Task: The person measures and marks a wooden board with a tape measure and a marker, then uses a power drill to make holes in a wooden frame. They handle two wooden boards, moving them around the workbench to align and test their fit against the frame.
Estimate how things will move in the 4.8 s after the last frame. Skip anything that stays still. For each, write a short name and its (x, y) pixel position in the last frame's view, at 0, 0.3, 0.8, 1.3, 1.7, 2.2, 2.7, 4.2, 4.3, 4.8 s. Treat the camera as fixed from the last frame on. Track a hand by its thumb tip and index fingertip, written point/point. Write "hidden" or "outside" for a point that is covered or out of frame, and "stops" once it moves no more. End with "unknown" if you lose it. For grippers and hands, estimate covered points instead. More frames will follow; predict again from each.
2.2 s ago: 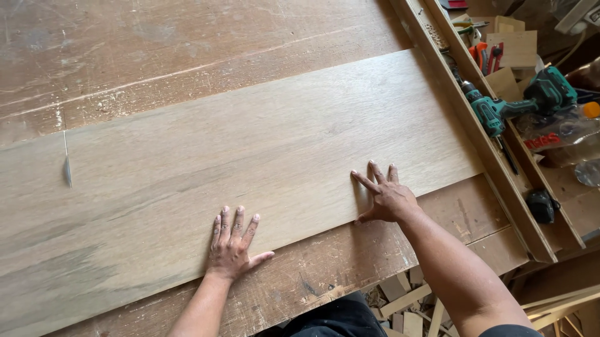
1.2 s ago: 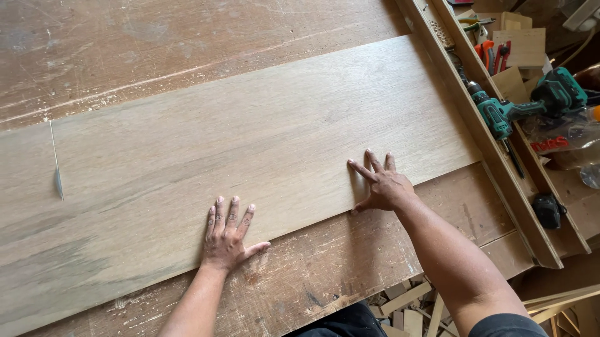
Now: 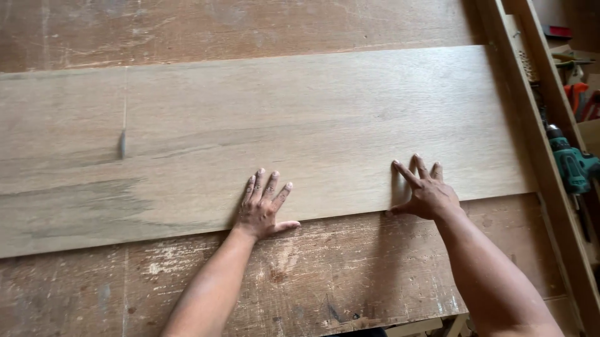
long plywood board: (319, 138) (314, 131) (315, 127) (311, 124) (316, 121) (319, 121) (317, 115) (296, 106) (297, 104) (295, 101)
short plywood board with dark streaks: (58, 161) (75, 156) (79, 149) (76, 147) (2, 158) outside outside (77, 130) (81, 129) (88, 121)
left hand: (300, 226)/(290, 185) (298, 223)/(289, 181) (296, 219)/(288, 176) (296, 216)/(286, 173) (291, 213)/(281, 170) (290, 211)/(280, 169) (289, 208)/(278, 165) (285, 198)/(276, 156) (286, 197)/(277, 154) (286, 193)/(277, 150)
right hand: (390, 216)/(395, 162) (388, 212)/(395, 158) (386, 211)/(393, 156) (385, 206)/(392, 151) (383, 198)/(387, 148) (381, 195)/(386, 147) (380, 191)/(385, 143) (345, 191)/(344, 132) (356, 188)/(354, 128) (378, 183)/(379, 125)

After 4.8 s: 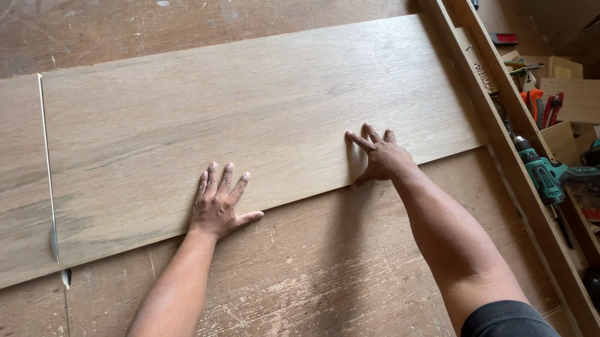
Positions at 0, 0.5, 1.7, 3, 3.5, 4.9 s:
long plywood board: (258, 122) (276, 112) (239, 91) (205, 101) (194, 113) outside
short plywood board with dark streaks: (24, 180) outside stops
left hand: (263, 219)/(247, 175) (259, 210)/(242, 167) (232, 174)/(217, 135) (220, 145)/(176, 129) (241, 222)/(201, 217) outside
right hand: (355, 193)/(348, 134) (352, 182)/(348, 132) (320, 155)/(327, 107) (315, 208)/(317, 211) (331, 161)/(358, 114) outside

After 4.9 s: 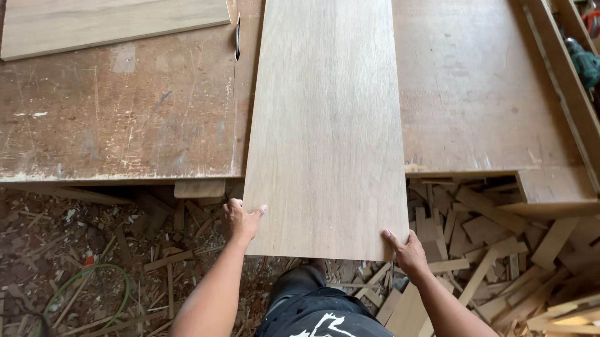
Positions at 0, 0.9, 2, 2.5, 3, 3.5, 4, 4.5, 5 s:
long plywood board: (326, 112) (333, 118) (345, 96) (350, 96) (355, 102) (361, 120) (370, 127) (348, 127) (233, 86)
short plywood board with dark streaks: (112, 21) (112, 21) (145, 34) (131, 49) (113, 119) (81, 143) (18, 84) (20, 107) (20, 107)
left hand: (264, 209)/(239, 204) (201, 183)/(215, 196) (219, 75)/(208, 57) (179, 98)/(170, 84) (118, 197)/(100, 189) (190, 234)/(174, 205) (165, 178)/(146, 181) (271, 208)/(260, 216) (157, 174)/(147, 173)
right hand: (384, 232)/(395, 236) (298, 228)/(317, 194) (286, 155)/(296, 135) (296, 155)/(304, 135) (301, 146)/(310, 128) (328, 181)/(350, 168) (413, 233)/(452, 245) (395, 246)/(414, 266) (322, 161)/(336, 181)

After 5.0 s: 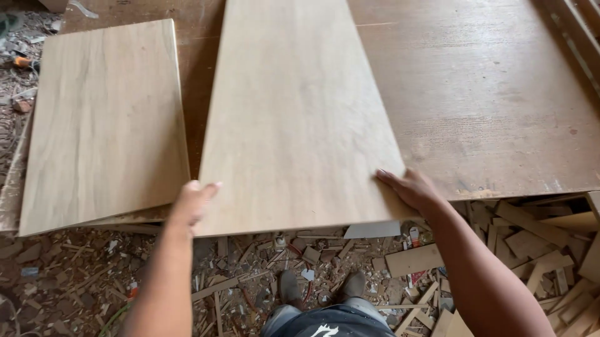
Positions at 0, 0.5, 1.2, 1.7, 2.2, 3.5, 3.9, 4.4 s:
long plywood board: (295, 103) (221, 120) hidden hidden hidden hidden hidden hidden
left hand: (219, 185)/(204, 184) (203, 209)/(178, 203) (440, 213)/(441, 197) (544, 173)/(537, 154) (552, 175)/(546, 153) (549, 175)/(544, 155) (594, 153)/(583, 127) outside/(584, 132)
right hand: (379, 173)/(388, 194) (294, 229)/(296, 215) (457, 225)/(473, 220) outside outside/(596, 106) outside outside outside

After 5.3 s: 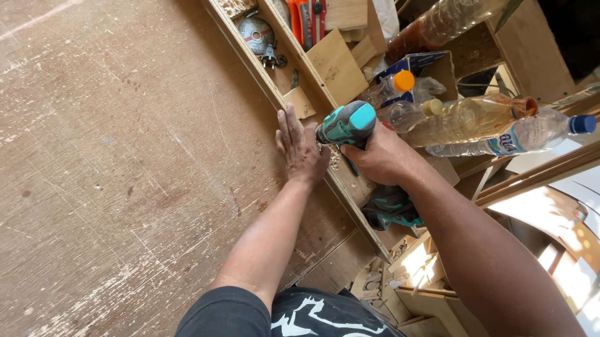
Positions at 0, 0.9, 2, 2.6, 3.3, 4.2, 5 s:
teal cordless drill: (361, 150) (361, 147) (280, 8) outside (274, 5) (323, 148) (229, 239)
long narrow wooden frame: (286, 89) (286, 89) (286, 89) (286, 89) (286, 89) (262, 72) (19, 243)
left hand: (324, 147)/(313, 125) (321, 143)/(319, 136) (324, 153)/(319, 148) (329, 153)/(322, 146) (326, 155)/(317, 146) (312, 129)/(288, 90) (75, 298)/outside
right hand: (343, 150)/(347, 128) (346, 150)/(351, 125) (259, 3)/outside outside outside (308, 157)/(312, 136) (207, 263)/(204, 223)

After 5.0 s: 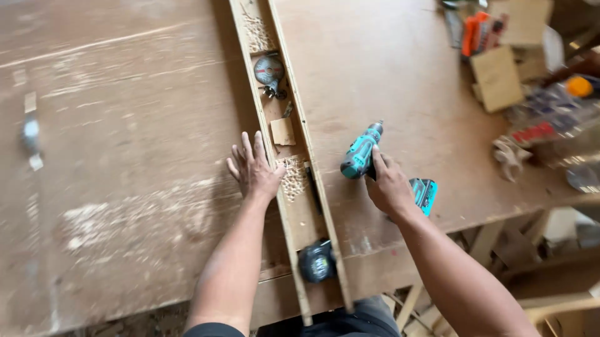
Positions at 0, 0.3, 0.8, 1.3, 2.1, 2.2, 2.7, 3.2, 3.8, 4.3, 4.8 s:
teal cordless drill: (384, 170) (349, 179) (338, 191) stops
long narrow wooden frame: (280, 122) (208, 153) (202, 161) (202, 172) (198, 180) (198, 180) (195, 172) (176, 174) (85, 173) stops
black tape measure with green tape: (317, 262) (317, 262) (317, 262) (248, 286) (127, 279) (83, 263) (36, 233) (35, 234) (27, 231) (30, 238) (29, 236)
left hand: (284, 170)/(256, 133) (203, 192)/(172, 180) (208, 214)/(192, 210) (217, 215)/(196, 209) (94, 292)/(111, 275) (64, 273)/(81, 257) (20, 232)/(35, 226) (9, 234)/(28, 226) (22, 228)/(36, 222) (26, 228)/(33, 226) (16, 233)/(39, 229)
right hand: (368, 177)/(378, 146) (332, 198)/(333, 164) (251, 313)/(243, 267) (239, 318)/(225, 272) (121, 260)/(131, 235) (152, 214)/(161, 198) (217, 209)/(226, 179) (223, 208)/(232, 179) (175, 210)/(186, 195) (219, 168)/(215, 172) (238, 206)/(250, 186)

